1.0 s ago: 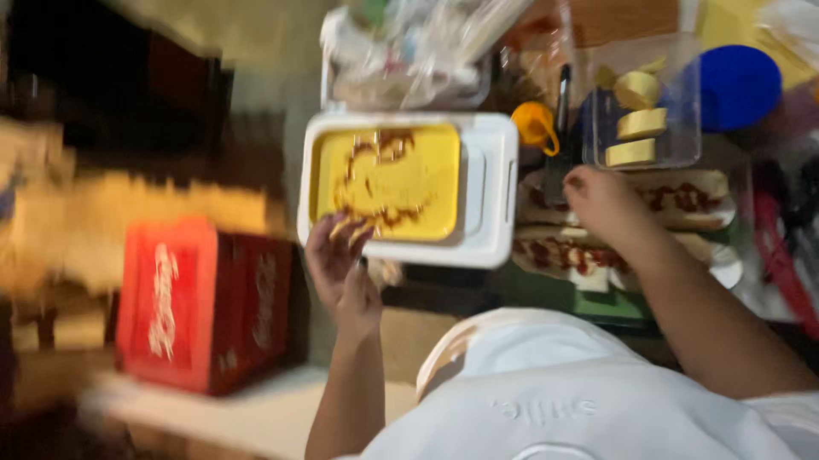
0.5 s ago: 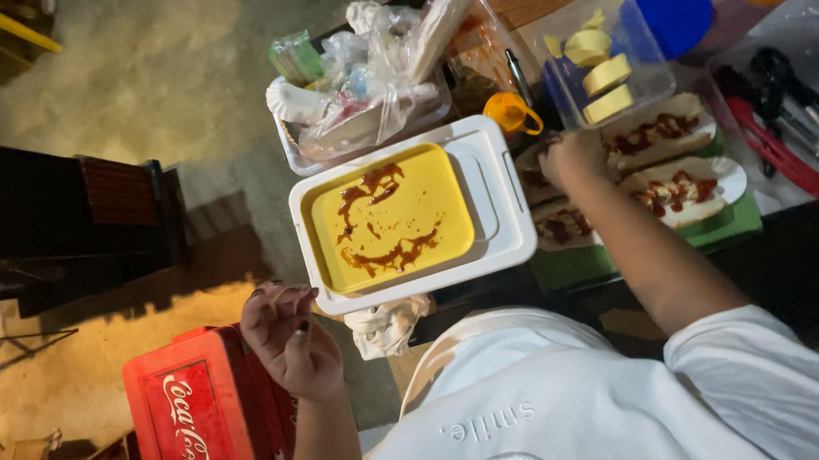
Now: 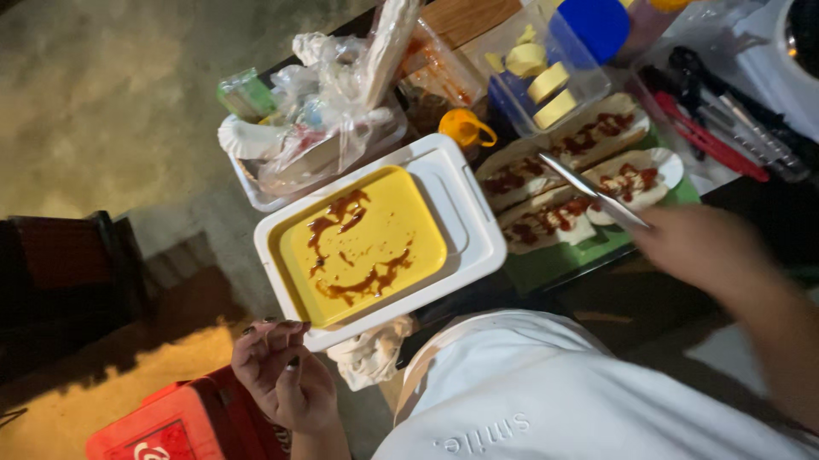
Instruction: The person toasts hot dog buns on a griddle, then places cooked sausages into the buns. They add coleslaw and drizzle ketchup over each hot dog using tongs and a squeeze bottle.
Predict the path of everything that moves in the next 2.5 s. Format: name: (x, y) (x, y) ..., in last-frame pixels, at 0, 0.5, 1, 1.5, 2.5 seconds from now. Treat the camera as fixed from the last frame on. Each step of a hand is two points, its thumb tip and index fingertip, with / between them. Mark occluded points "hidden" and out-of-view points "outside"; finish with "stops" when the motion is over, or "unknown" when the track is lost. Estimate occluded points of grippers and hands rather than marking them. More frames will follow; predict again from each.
metal hand grater with dark handle: (601, 197) hidden hidden hidden (748, 100)
left hand: (289, 361)/(255, 334) (301, 316)/(250, 294) (263, 201)/(236, 167) (266, 134)/(248, 103) (241, 202)/(227, 167)
right hand: (633, 229)/(642, 223) (711, 122)/(712, 114) unknown

